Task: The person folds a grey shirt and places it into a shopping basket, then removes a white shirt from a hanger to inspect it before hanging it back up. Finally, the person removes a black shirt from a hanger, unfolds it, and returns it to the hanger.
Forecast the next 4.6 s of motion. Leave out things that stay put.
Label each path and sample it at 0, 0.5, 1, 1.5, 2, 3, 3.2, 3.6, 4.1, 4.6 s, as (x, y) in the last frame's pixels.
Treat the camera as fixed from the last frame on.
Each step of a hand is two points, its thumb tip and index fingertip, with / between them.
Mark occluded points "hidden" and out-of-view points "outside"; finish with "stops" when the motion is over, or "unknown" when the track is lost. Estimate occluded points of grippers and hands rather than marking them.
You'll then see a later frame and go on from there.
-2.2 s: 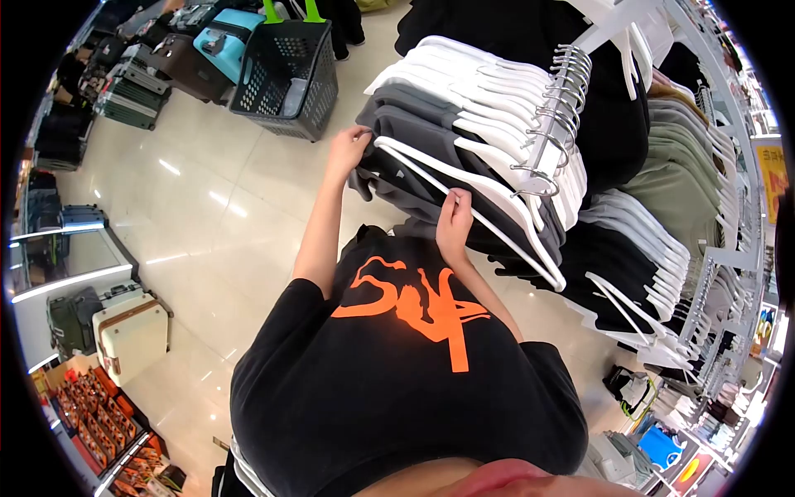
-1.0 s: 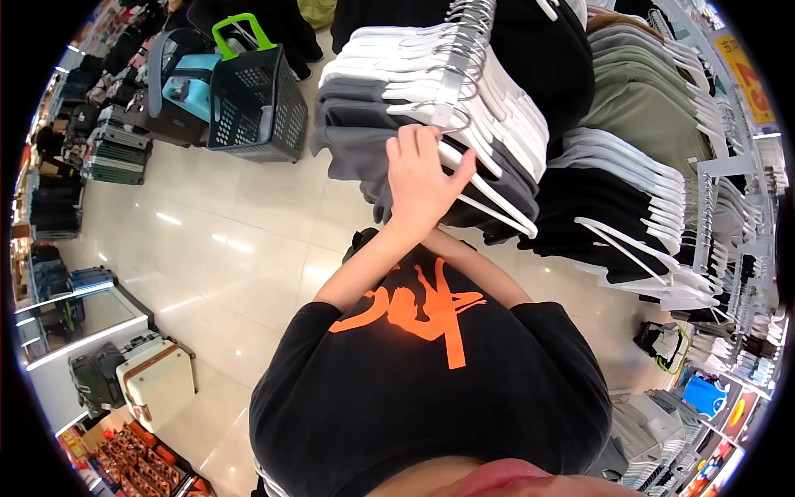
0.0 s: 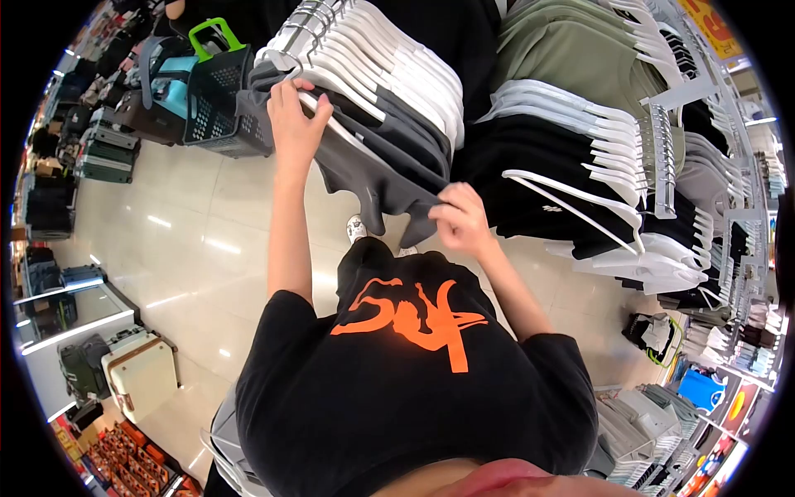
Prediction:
dark grey T-shirt: (369, 180) (351, 163) (378, 177) (378, 177) hidden hidden hidden hidden hidden hidden
white plastic hanger: (347, 128) (334, 109) (338, 115) (338, 115) hidden hidden hidden hidden hidden hidden
left hand: (324, 99)/(309, 88) (282, 128)/(253, 110) (328, 238)/(325, 236) (395, 200)/(392, 198) (482, 315)/(480, 314) (574, 319)/(571, 319) (585, 315)/(581, 315) (622, 327)/(619, 325) (643, 329)/(640, 330) (661, 342)/(659, 342)
right hand: (444, 214)/(437, 213) (420, 157)/(425, 143) (449, 288)/(448, 287) (438, 336)/(438, 333) (449, 369)/(448, 365) (560, 378)/(560, 375) (572, 376)/(571, 373) (596, 388)/(594, 386) (612, 386)/(608, 386) (644, 384)/(642, 382)

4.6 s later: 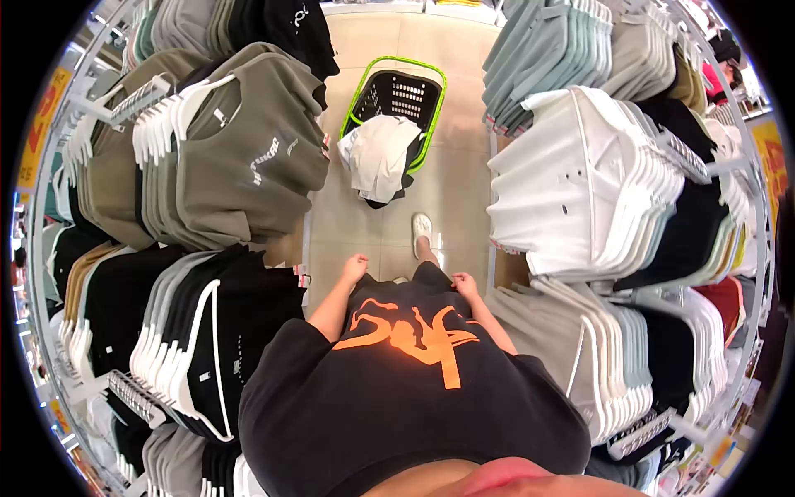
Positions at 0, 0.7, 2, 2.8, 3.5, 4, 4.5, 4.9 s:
cream polo shirt: (379, 155) (379, 155) (384, 104) (453, 102) (490, 134) (509, 152) (508, 143) (471, 211)
left hand: (363, 261)/(365, 260) (373, 194)/(374, 193) (371, 95)/(370, 93) (461, 109)/(462, 98) (450, 82)/(449, 72) (486, 83)/(491, 93) (491, 118)/(496, 142) (452, 189)/(441, 209)
right hand: (455, 277)/(452, 274) (470, 178)/(467, 179) (444, 147)/(442, 148) (465, 126)/(459, 125) (495, 157)/(489, 152) (511, 148)/(507, 140) (520, 152)/(543, 131) (481, 227)/(491, 234)

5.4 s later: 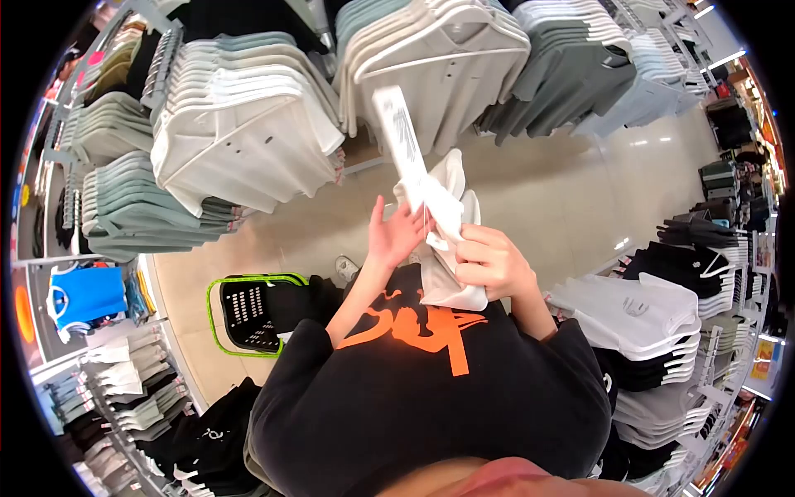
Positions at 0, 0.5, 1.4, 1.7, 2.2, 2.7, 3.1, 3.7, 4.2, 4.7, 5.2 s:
cream polo shirt: (445, 234) (519, 243) (481, 110) (477, 86) (487, 72) (503, 93) (503, 117) (536, 97) (558, 110) (537, 94) (527, 96)
left hand: (381, 197)/(416, 189) (491, 215)/(468, 188) (414, 107)/(417, 98) (399, 91)/(423, 90) (453, 99)/(454, 84) (493, 108)/(452, 82) (469, 118)/(440, 120) (474, 120)/(455, 100) (534, 128)/(524, 124) (516, 82)/(512, 68) (496, 100)/(481, 84)
right hand: (463, 282)/(474, 272) (548, 269)/(564, 265) (543, 131)/(541, 123) (539, 101)/(535, 93) (551, 73)/(547, 67) (555, 93)/(551, 92) (549, 112)/(547, 114) (582, 96)/(586, 91) (592, 106)/(600, 102) (566, 107)/(566, 108) (560, 88)/(561, 84)

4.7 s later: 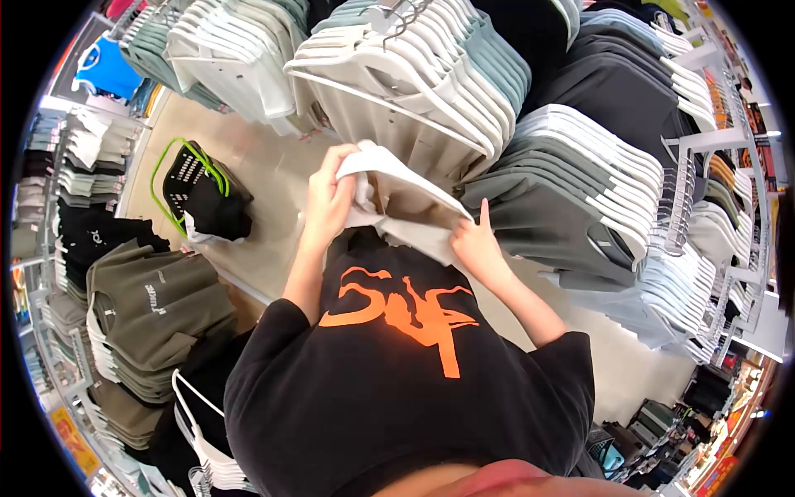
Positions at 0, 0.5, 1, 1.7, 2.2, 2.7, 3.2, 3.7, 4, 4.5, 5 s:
cream polo shirt: (400, 203) (356, 195) (333, 135) (310, 109) (301, 99) (294, 87) (322, 86) (364, 108) (385, 118) (367, 131) (389, 125)
white plastic hanger: (391, 80) (391, 80) (391, 80) (369, 96) (350, 90) (346, 60) (382, 72) (394, 90) (390, 97) (385, 105) (392, 102)
left hand: (345, 172)/(356, 153) (290, 177)/(287, 152) (296, 118)/(297, 114) (284, 78)/(289, 79) (270, 63)/(275, 56) (337, 58)/(348, 43) (401, 67)/(374, 39) (400, 78)/(378, 49) (397, 82)/(380, 52) (390, 84)/(376, 54) (398, 80)/(381, 47)
right hand: (460, 244)/(460, 245) (451, 218)/(452, 215) (388, 126)/(395, 105) (370, 111)/(376, 109) (362, 116)/(368, 120) (358, 112)/(368, 111) (353, 125)/(365, 119) (428, 181)/(431, 178) (459, 184)/(462, 184) (403, 154)/(402, 156) (475, 192)/(465, 201)

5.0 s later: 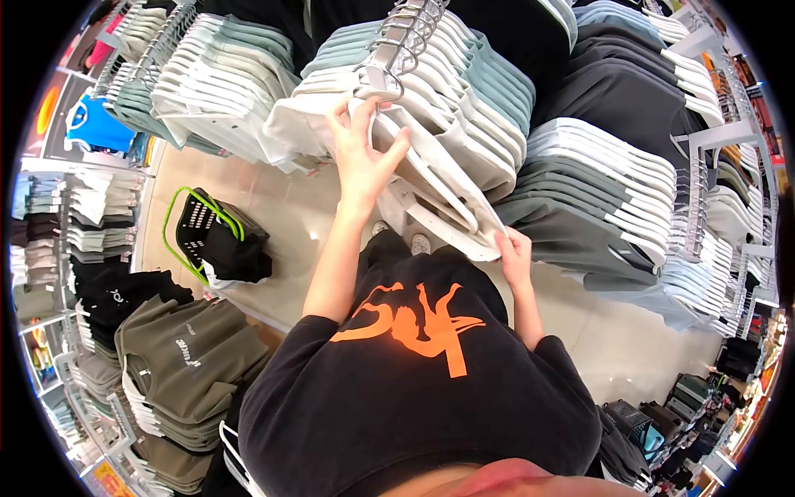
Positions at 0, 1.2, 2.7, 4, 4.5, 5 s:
cream polo shirt: (404, 180) (376, 158) (384, 167) (372, 167) (372, 166) (366, 165)
white plastic hanger: (404, 155) (398, 126) stops
left hand: (407, 135)/(383, 101) (363, 181)/(355, 162) (365, 173)/(366, 166) (365, 194)/(357, 187) (363, 197)/(352, 188) (360, 203)/(353, 192)
right hand: (497, 231)/(488, 241) (381, 193)/(407, 191) (383, 194)/(389, 190) (372, 199)/(378, 195) stops

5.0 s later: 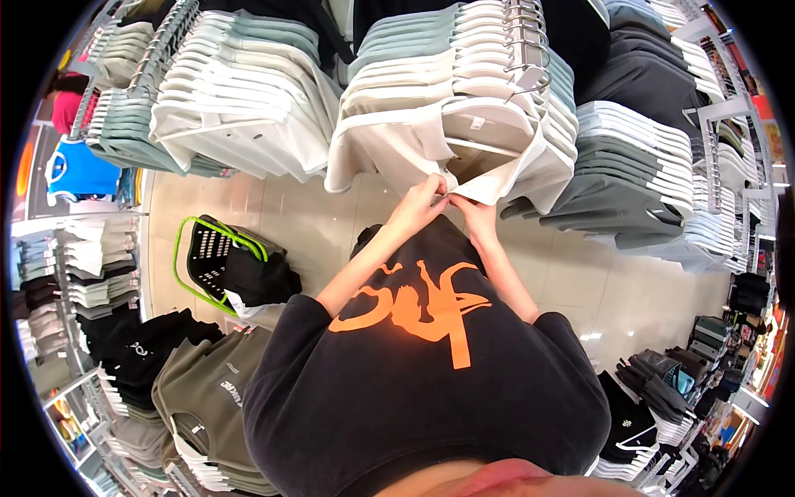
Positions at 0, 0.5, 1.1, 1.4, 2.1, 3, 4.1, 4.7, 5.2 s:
cream polo shirt: (445, 159) (442, 164) (449, 169) (456, 171) (466, 170) (482, 175) stops
left hand: (447, 199)/(440, 188) (439, 201)/(427, 193) (448, 207)/(434, 195) (452, 209)/(440, 196) (474, 184)/(466, 179) (486, 201)/(483, 192) (485, 214)/(481, 206) stops
right hand: (452, 197)/(458, 190) (448, 205)/(451, 198) (448, 213)/(457, 207) (463, 196)/(469, 196) (470, 208)/(473, 208) (492, 199)/(492, 197) (491, 205)/(490, 195) (491, 206)/(495, 204) (496, 204)/(496, 204)

